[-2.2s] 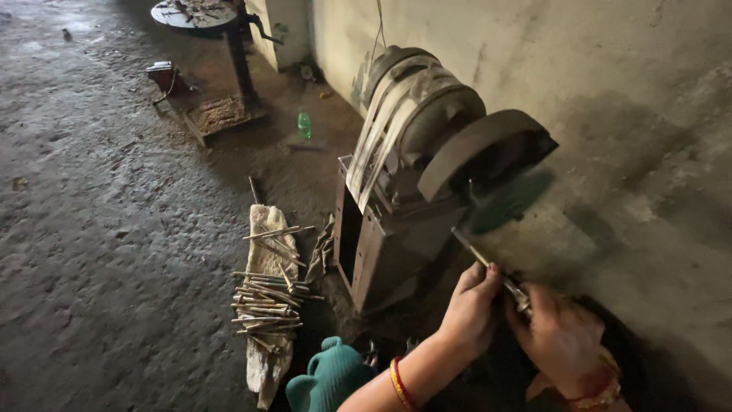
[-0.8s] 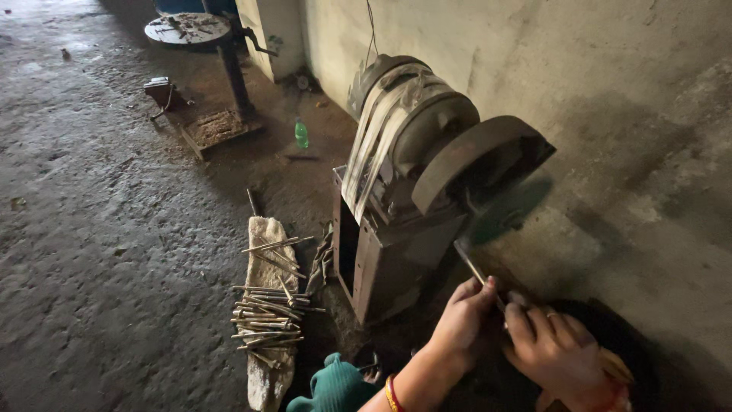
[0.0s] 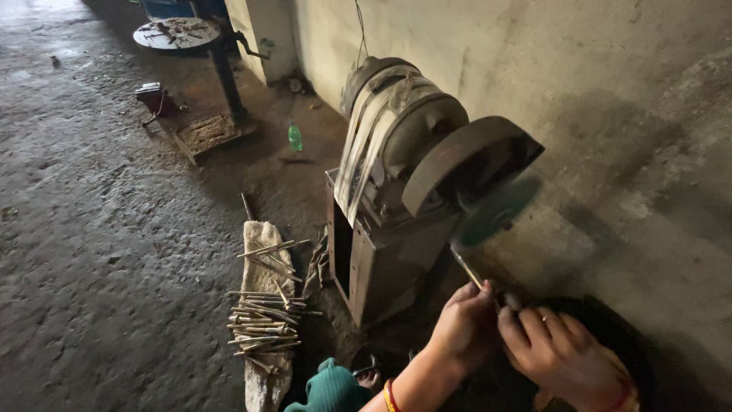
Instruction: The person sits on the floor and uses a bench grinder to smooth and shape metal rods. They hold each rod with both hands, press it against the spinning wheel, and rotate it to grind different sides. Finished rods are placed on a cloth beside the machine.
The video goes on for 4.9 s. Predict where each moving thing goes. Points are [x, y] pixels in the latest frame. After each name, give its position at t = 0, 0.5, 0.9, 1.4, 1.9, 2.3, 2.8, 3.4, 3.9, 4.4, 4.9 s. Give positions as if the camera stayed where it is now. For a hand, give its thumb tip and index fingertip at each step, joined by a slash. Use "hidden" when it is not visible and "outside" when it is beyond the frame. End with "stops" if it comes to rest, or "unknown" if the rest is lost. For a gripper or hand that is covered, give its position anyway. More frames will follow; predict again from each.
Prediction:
left hand: [486, 282]/[499, 284] [483, 279]/[494, 280] [497, 288]/[507, 278] [491, 282]/[502, 279] [488, 288]/[499, 274] [489, 289]/[494, 269] [481, 274]/[494, 258] [482, 273]/[497, 263] [489, 279]/[498, 264] [487, 288]/[489, 262] [494, 290]/[501, 269]
right hand: [512, 335]/[512, 309] [504, 330]/[504, 300] [502, 341]/[521, 304] [501, 335]/[515, 319] [504, 320]/[510, 313] [515, 346]/[509, 319] [499, 314]/[512, 293] [498, 307]/[508, 297] [500, 310]/[511, 308] [501, 331]/[507, 308] [501, 345]/[516, 311]

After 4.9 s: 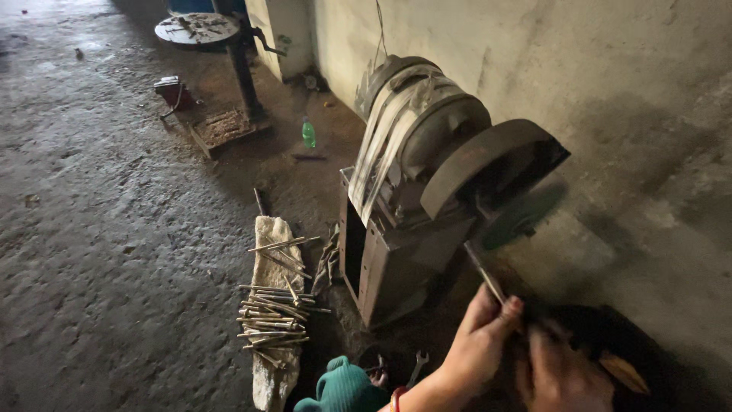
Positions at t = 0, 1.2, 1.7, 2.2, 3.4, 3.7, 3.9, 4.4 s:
left hand: [516, 297]/[523, 275] [515, 295]/[518, 285] [503, 289]/[515, 271] [509, 284]/[519, 279] [510, 291]/[516, 280] [507, 284]/[517, 279] [511, 289]/[524, 281] [514, 296]/[525, 286]
right hand: [518, 352]/[536, 318] [535, 330]/[532, 326] [513, 360]/[531, 312] [521, 343]/[525, 309] [522, 326]/[512, 323] [534, 350]/[530, 307] [524, 345]/[526, 301] [526, 354]/[529, 310]

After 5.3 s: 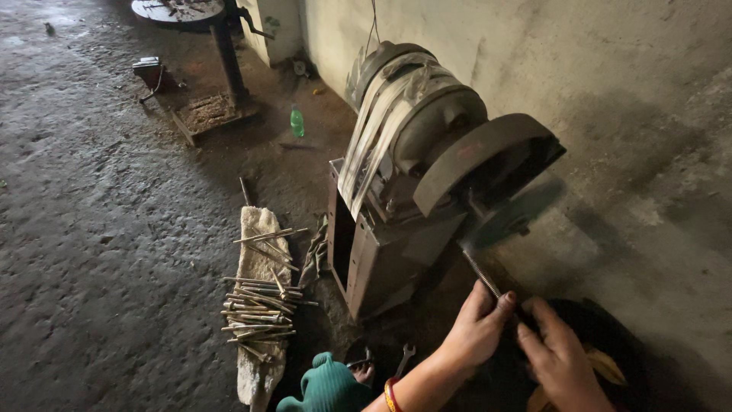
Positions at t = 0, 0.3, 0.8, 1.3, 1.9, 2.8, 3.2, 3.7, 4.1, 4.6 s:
left hand: [513, 293]/[515, 272] [508, 290]/[510, 277] [499, 291]/[502, 276] [501, 287]/[504, 280] [503, 290]/[501, 281] [498, 282]/[518, 279] [495, 278]/[510, 268] [498, 279]/[510, 272] [499, 283]/[508, 268] [498, 283]/[510, 283]
right hand: [519, 328]/[525, 310] [526, 325]/[524, 310] [514, 358]/[518, 304] [504, 341]/[517, 308] [517, 332]/[513, 313] [514, 319]/[526, 303] [508, 324]/[520, 295] [506, 336]/[517, 298] [509, 326]/[510, 311] [521, 324]/[511, 306]

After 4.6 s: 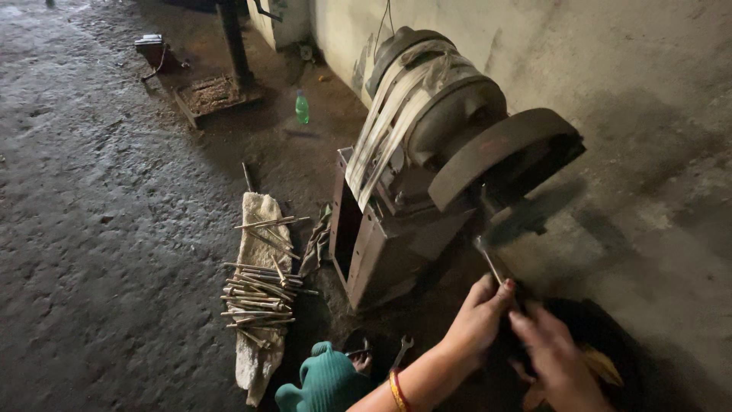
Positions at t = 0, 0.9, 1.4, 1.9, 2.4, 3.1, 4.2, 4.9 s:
left hand: [510, 281]/[521, 281] [516, 285]/[524, 275] [519, 283]/[524, 272] [516, 285]/[522, 272] [514, 281]/[520, 275] [508, 277]/[514, 263] [516, 282]/[518, 268] [523, 295]/[533, 278]
right hand: [529, 322]/[519, 304] [521, 335]/[532, 299] [524, 311]/[521, 304] [529, 302]/[528, 315] [519, 334]/[528, 295] [519, 310]/[517, 297] [539, 316]/[532, 314] [526, 331]/[532, 304]

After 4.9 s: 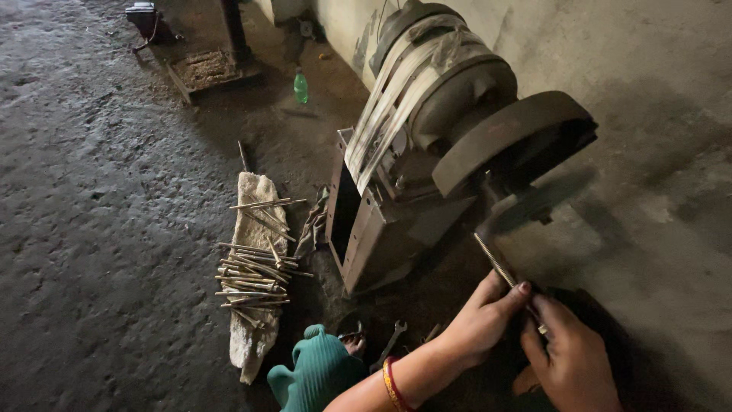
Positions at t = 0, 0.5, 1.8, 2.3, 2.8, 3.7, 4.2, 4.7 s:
metal rod with bolt head: [512, 285] [505, 274] [502, 271] [502, 270] [506, 270] [506, 274] [514, 284] [514, 284]
left hand: [524, 285]/[535, 269] [521, 276]/[526, 256] [517, 270]/[529, 264] [518, 268]/[529, 262] [521, 270]/[530, 254] [520, 272]/[529, 273] [529, 286]/[539, 273] [532, 288]/[535, 269]
right hand: [525, 322]/[532, 295] [526, 306]/[516, 297] [515, 326]/[526, 285] [516, 325]/[526, 283] [522, 309]/[530, 292] [532, 314]/[533, 291] [527, 324]/[541, 300] [532, 323]/[535, 296]

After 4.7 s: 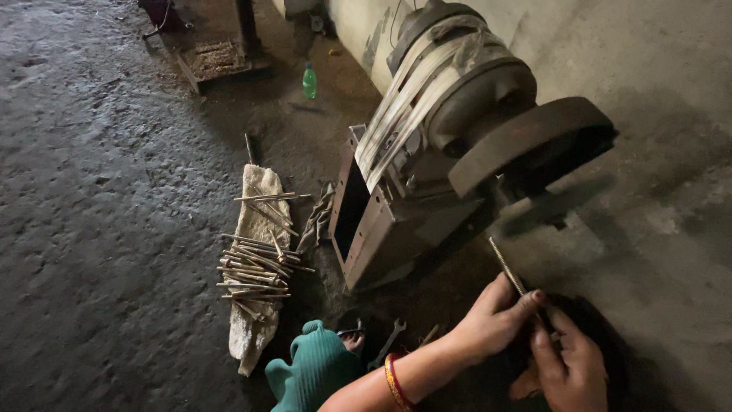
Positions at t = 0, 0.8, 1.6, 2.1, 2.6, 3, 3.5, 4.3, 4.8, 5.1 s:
metal rod with bolt head: [520, 288] [521, 289] [518, 288] [506, 270] [507, 269] [510, 270] [503, 267] [502, 280] [506, 331] [509, 310]
left hand: [540, 292]/[543, 274] [537, 294]/[544, 286] [532, 296]/[535, 278] [528, 280]/[535, 273] [528, 278]/[532, 269] [528, 283]/[533, 265] [521, 276]/[525, 259] [519, 293]/[524, 279] [501, 356]/[485, 343] [446, 338]/[464, 295]
right hand: [537, 328]/[540, 301] [527, 342]/[545, 304] [546, 320]/[538, 318] [519, 324]/[535, 293] [528, 297]/[530, 288] [536, 302]/[527, 296] [541, 309]/[531, 310] [527, 317]/[527, 305] [547, 320]/[535, 303] [575, 312]/[560, 303]

